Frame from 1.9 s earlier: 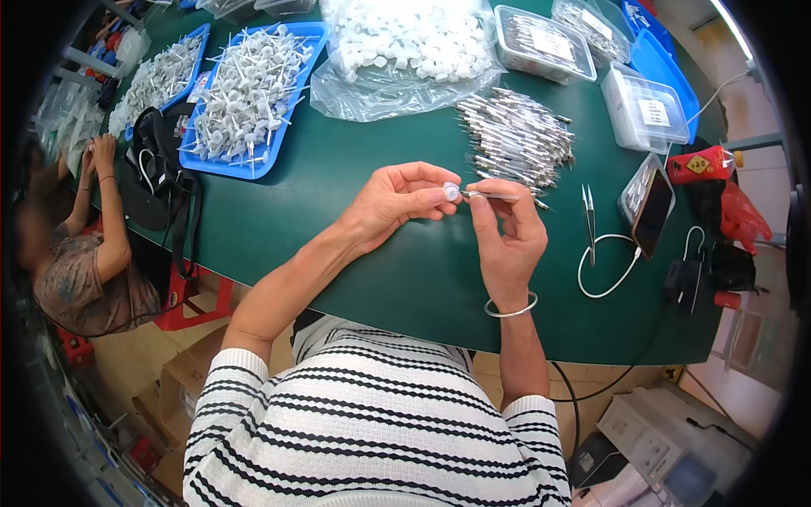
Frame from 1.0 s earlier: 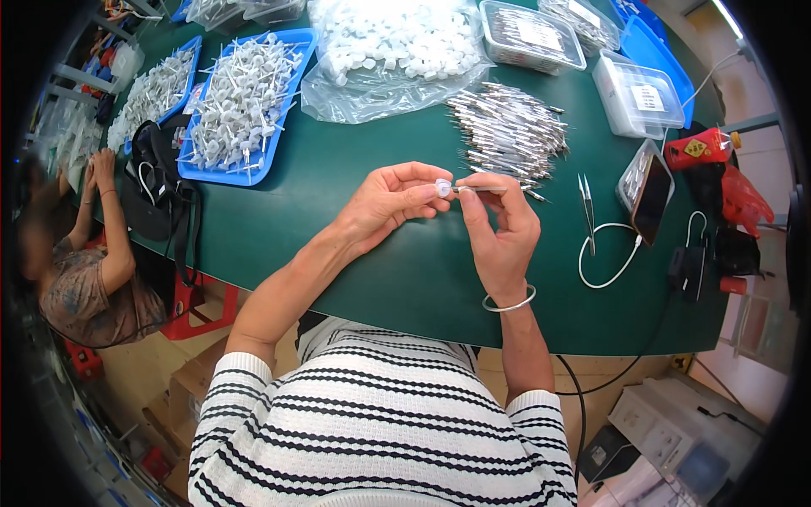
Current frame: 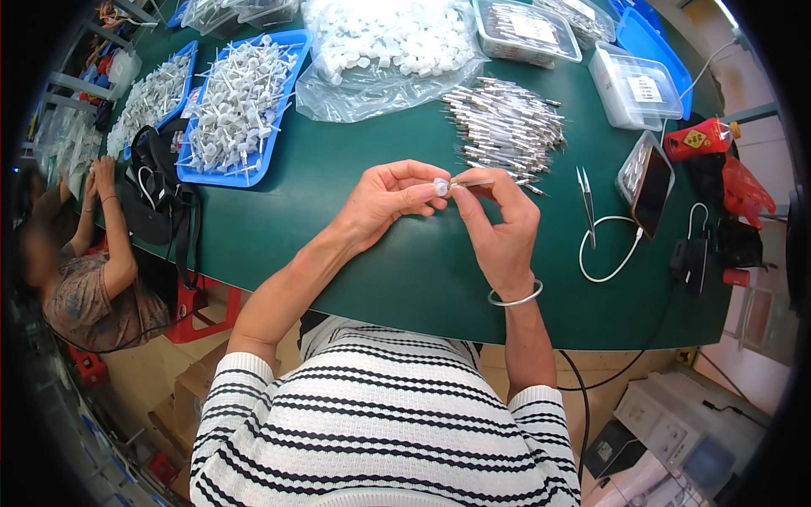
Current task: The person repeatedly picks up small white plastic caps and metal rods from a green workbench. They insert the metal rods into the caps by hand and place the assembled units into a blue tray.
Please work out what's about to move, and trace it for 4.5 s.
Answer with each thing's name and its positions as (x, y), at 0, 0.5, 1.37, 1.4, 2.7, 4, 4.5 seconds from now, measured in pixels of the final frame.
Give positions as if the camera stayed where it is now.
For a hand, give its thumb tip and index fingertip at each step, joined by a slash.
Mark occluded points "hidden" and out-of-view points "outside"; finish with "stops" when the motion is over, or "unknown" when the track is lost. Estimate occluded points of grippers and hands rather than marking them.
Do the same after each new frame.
thin metal rod: (473, 184) (472, 184) (472, 184) (472, 184) (460, 192) (458, 195) (455, 206)
left hand: (434, 188)/(444, 177) (434, 186)/(443, 178) (433, 187)/(442, 178) (433, 186)/(442, 178) (433, 194)/(441, 168) (430, 200)/(432, 178) (433, 209)/(440, 194)
right hand: (457, 190)/(463, 179) (461, 190)/(463, 179) (459, 190)/(463, 181) (460, 190)/(464, 181) (456, 194)/(457, 192) (454, 204)/(458, 196) (448, 210)/(449, 210)

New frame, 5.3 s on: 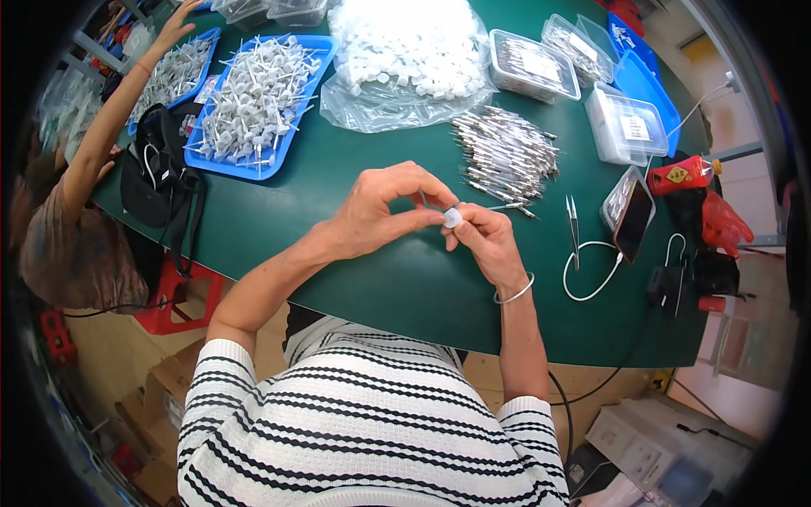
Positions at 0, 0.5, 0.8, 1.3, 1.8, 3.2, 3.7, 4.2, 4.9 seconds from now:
small white plastic cap: (452, 218) (446, 231) (465, 245) (435, 275) hidden hidden hidden hidden hidden
left hand: (436, 218)/(449, 203) (439, 223)/(447, 218) (460, 245)/(462, 239) (434, 270)/(428, 272) (241, 135)/(235, 134) (387, 83)/(393, 77) (430, 180)/(438, 174) (437, 199)/(449, 190) (434, 195)/(442, 188)
right hand: (453, 224)/(442, 226) (447, 232)/(440, 240) (462, 242)/(457, 252) (432, 271)/(428, 278) (554, 231)/(553, 223) (487, 195)/(491, 187) (480, 187)/(475, 178) (478, 186)/(473, 180) (485, 192)/(478, 188)

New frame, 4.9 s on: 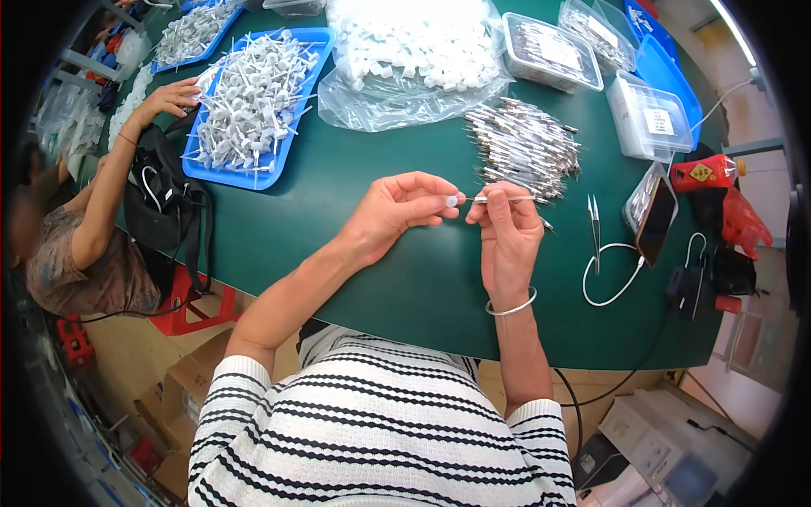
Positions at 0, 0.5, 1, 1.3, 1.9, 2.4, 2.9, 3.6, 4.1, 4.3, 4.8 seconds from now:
thin metal rod: (502, 199) (490, 201) (490, 198) (482, 191) (506, 196) (496, 201) (492, 204) (488, 205) stops
left hand: (442, 198)/(450, 189) (455, 208)/(458, 196) (459, 200)/(465, 198) (456, 196)/(461, 190) (435, 188)/(448, 180) (438, 192)/(451, 188) stops
right hand: (497, 196)/(489, 190) (492, 198)/(482, 195) (489, 208)/(482, 198) (490, 199)/(482, 190) (492, 197)/(493, 185) (481, 203)/(480, 196) (473, 204)/(476, 196) (471, 207)/(476, 198) unknown

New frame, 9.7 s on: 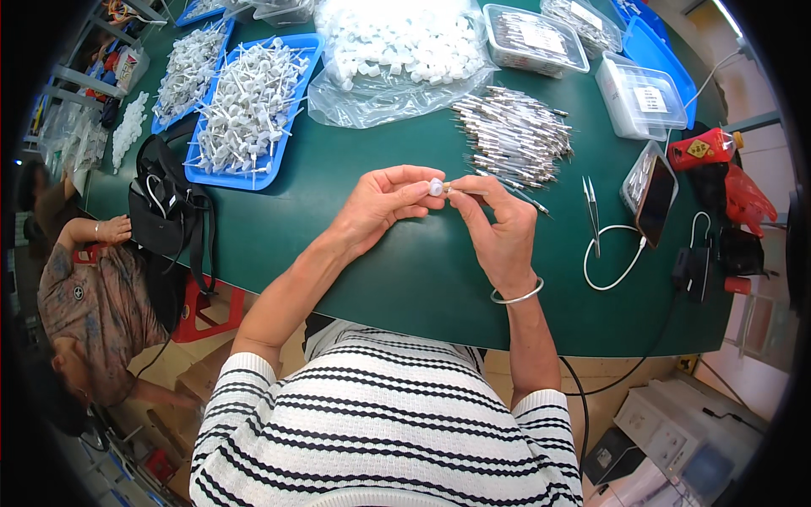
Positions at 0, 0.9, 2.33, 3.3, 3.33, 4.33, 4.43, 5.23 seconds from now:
small white plastic cap: (436, 186) hidden (455, 188) (436, 182) (437, 183) (434, 187) (433, 188) (445, 192)

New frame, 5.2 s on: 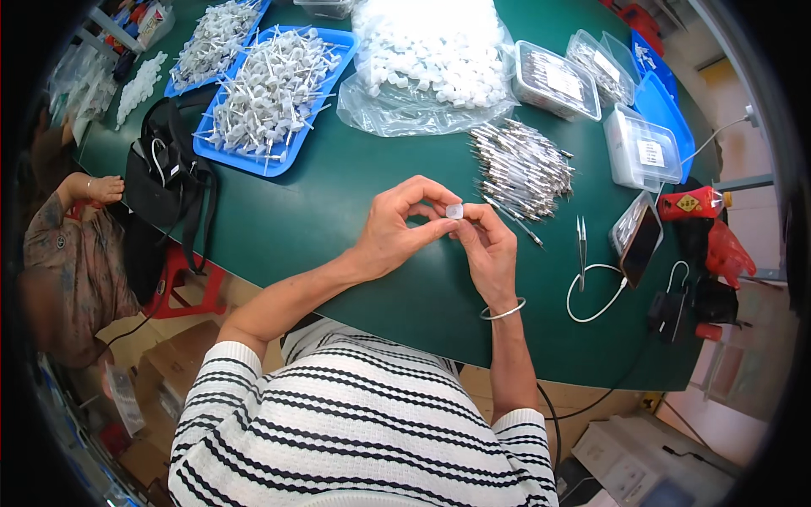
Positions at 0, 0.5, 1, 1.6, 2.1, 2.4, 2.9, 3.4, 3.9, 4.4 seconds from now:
small white plastic cap: (454, 212) (457, 218) (488, 226) hidden hidden hidden (440, 279) (425, 267) (411, 255) hidden
left hand: (451, 223)/(455, 203) (452, 229)/(457, 214) (476, 236)/(474, 229) (496, 224)/(495, 207) (472, 264)/(471, 240) (463, 274)/(460, 249) (435, 280)/(425, 272) (437, 280)/(434, 271) (400, 239)/(400, 245) (339, 42)/(330, 41)
right hand: (457, 221)/(454, 214) (459, 223)/(453, 217) (484, 228)/(479, 221) (490, 215)/(480, 206) (476, 234)/(468, 230) (470, 248)/(461, 236) (442, 277)/(435, 274) (441, 274)/(442, 278) (429, 255)/(419, 244) (522, 224)/(515, 217)

